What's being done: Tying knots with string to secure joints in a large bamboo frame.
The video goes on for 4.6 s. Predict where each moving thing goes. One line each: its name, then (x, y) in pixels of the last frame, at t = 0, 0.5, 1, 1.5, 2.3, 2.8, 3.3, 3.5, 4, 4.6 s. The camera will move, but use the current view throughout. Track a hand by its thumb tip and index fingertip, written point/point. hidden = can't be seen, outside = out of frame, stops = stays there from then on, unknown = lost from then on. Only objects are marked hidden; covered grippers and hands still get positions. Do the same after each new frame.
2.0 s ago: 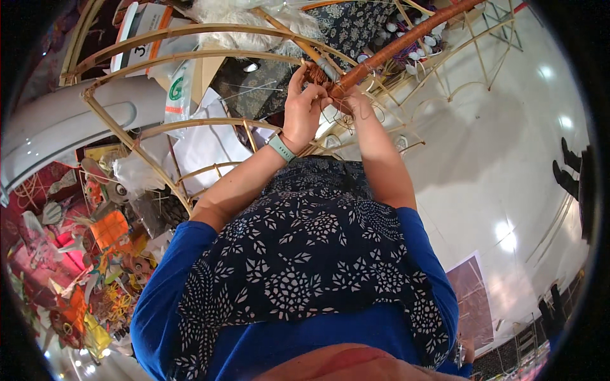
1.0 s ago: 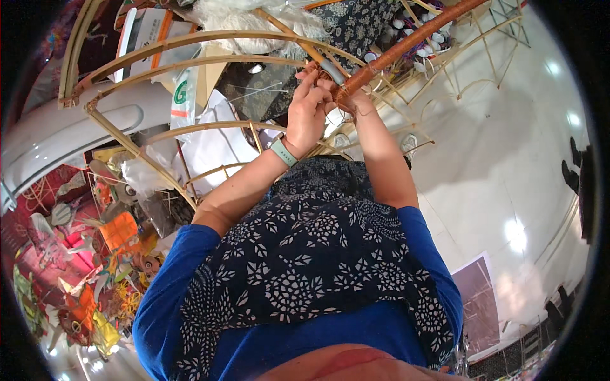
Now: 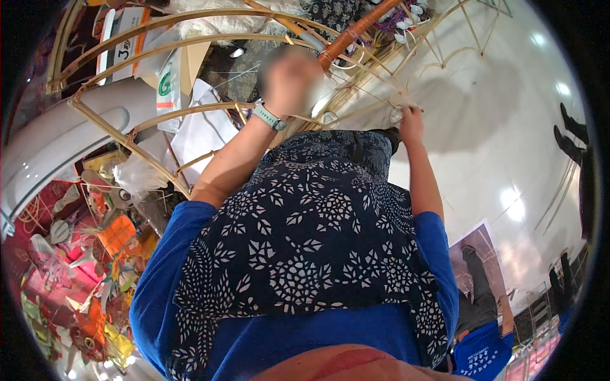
bundle of brown string: hidden hidden hidden (331, 82) hidden hidden (330, 77) (328, 77) (335, 83) (345, 96)
right hand: (407, 121)/(405, 111) (452, 274)/(454, 276) (398, 130)/(398, 123) (320, 75)/(314, 69) (456, 209)/(457, 209) (354, 84)/(349, 67) (323, 61)/(315, 58) (317, 56)/(312, 55) (324, 68)/(320, 70) (334, 80)/(336, 89)

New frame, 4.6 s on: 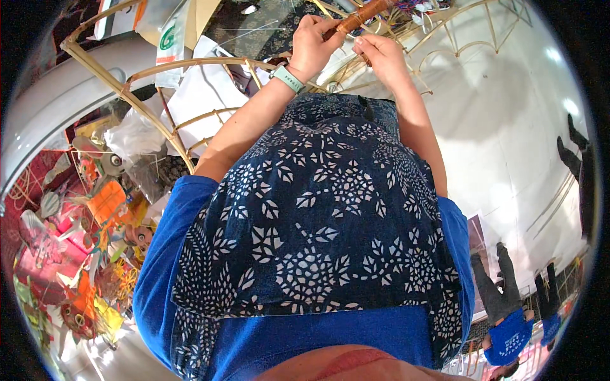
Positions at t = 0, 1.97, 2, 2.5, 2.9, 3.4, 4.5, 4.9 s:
bundle of brown string: (366, 58) hidden hidden hidden hidden (317, 11) (348, 29) (358, 35)
left hand: (344, 36)/(339, 23) (329, 24)/(327, 11) (327, 24)/(326, 12) (327, 22)/(326, 18) (328, 21)/(327, 18) (328, 21)/(324, 15) (348, 35)/(345, 26) (344, 32)/(340, 25)
right hand: (357, 40)/(357, 50) (308, 15)/(310, 7) (307, 11)/(311, 3) (304, 4)/outside (312, 1)/outside outside (420, 50)/(416, 46) (354, 2)/outside

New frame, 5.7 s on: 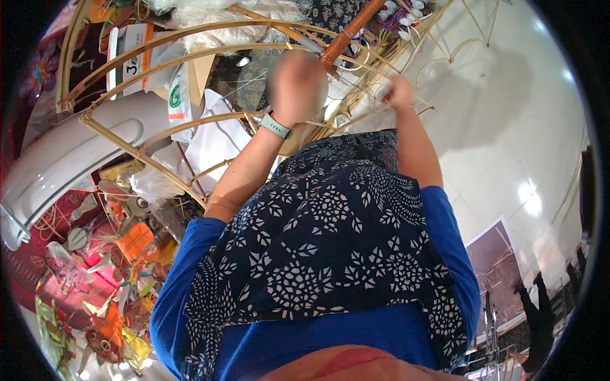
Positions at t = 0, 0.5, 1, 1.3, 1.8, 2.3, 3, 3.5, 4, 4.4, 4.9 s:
bundle of brown string: (387, 95) (376, 100) (359, 109) (347, 99) (444, 157) (452, 187) (452, 190) (341, 93) (337, 88) (342, 96) (352, 95)
left hand: (316, 75)/(311, 71) (319, 75)/(311, 71) (320, 74)/(314, 73) (317, 73)/(311, 72) (317, 76)/(309, 73) (318, 73)/(311, 73) (314, 67)/(309, 74) (313, 65)/(312, 68) (315, 65)/(313, 66) (317, 66)/(317, 66) (327, 84)/(318, 67)
right hand: (394, 75)/(391, 77) (465, 233)/(465, 233) (340, 76)/(336, 67) (325, 71)/(327, 58) (442, 136)/(439, 140) (455, 168)/(451, 171) (455, 169)/(457, 160) (331, 66)/(328, 53) (332, 58)/(331, 55) (328, 67)/(326, 64) (338, 67)/(332, 67)

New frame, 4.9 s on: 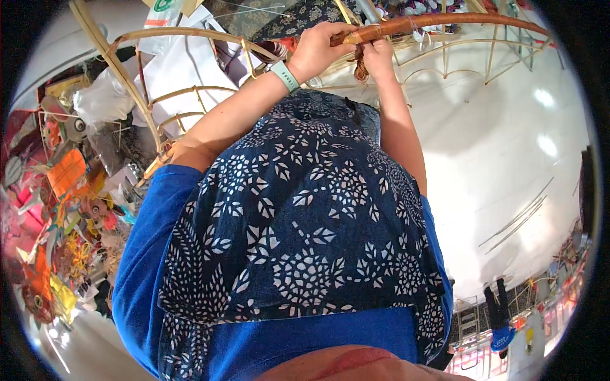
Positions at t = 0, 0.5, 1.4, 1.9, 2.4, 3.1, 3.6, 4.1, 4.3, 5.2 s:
bundle of brown string: (360, 67) (372, 87) (407, 71) (399, 40) (422, 73) (366, 34) (333, 17) (324, 18) (328, 19) (418, 189)
left hand: (352, 47)/(352, 28) (354, 46)/(352, 28) (362, 40)/(352, 28) (354, 31)/(344, 26) (337, 31)/(330, 34) (352, 34)/(344, 31) (345, 38)/(336, 36) (329, 43)/(321, 38) (331, 43)/(325, 38) (335, 41)/(328, 42)
right hand: (360, 36)/(354, 33) (365, 48)/(359, 48) (376, 30)/(372, 36) (354, 16)/(357, 21) (385, 26)/(385, 6) (337, 11)/outside (407, 41)/(409, 29) (353, 20)/(342, 9) (352, 18)/(337, 10) (424, 177)/(423, 173)

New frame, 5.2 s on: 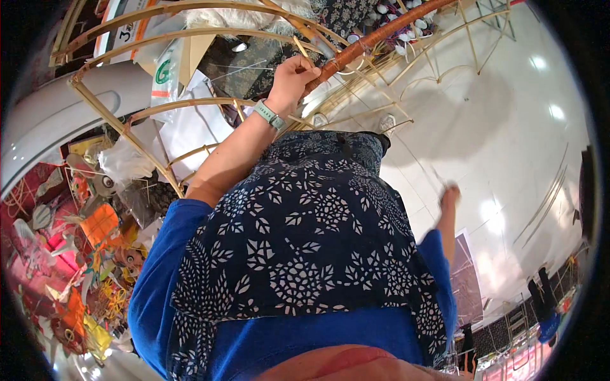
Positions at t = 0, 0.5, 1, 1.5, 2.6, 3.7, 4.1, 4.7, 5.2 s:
bundle of brown string: (443, 198) (403, 152) (325, 86) (332, 78) (368, 104) hidden hidden (433, 168) (420, 144)
left hand: (317, 70)/(311, 73) (314, 61)/(308, 65) (306, 57)/(303, 60) (310, 58)/(307, 61) (324, 72)/(322, 58) (346, 58)/(343, 54) (353, 46)/(348, 39) (367, 44)/(362, 39) (359, 39)/(354, 36)
right hand: (446, 184)/(445, 180) (416, 188)/(417, 185) (315, 61)/(317, 52) (313, 51)/(315, 50) (344, 77)/(342, 79) (367, 73)/(370, 75) (388, 90)/(389, 85) (454, 175)/(450, 176) (464, 280)/(459, 283)

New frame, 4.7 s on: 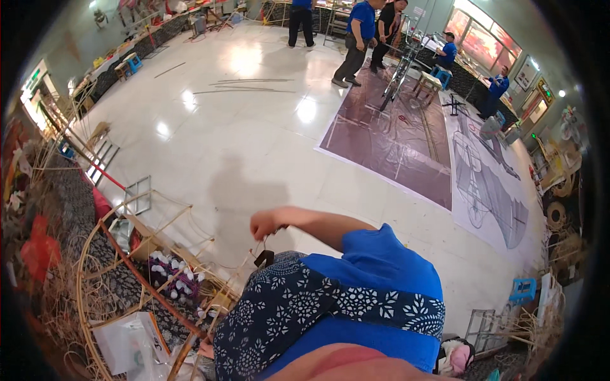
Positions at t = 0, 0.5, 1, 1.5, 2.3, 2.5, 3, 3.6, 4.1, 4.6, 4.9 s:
bundle of brown string: (264, 259) (261, 264) (257, 266) hidden hidden hidden hidden hidden hidden (218, 316) (224, 315)
left hand: (203, 324)/(201, 328) (202, 330)/(201, 333) (202, 335)/(202, 338) (206, 337)/(204, 339) (206, 336)/(206, 339) (207, 335)/(207, 338) (207, 336)/(207, 338) (212, 335)/(208, 337) (208, 335)/(205, 337) (203, 336)/(202, 339) (201, 338)/(201, 339)
right hand: (260, 240)/(263, 240) (338, 153)/(345, 153) (212, 261)/(197, 263) (212, 330)/(212, 324) (221, 318)/(224, 313) (225, 312)/(232, 307) (220, 302)/(224, 299) (224, 307)/(227, 299) (221, 276)/(215, 279) (211, 336)/(205, 332) (216, 334)/(216, 334)

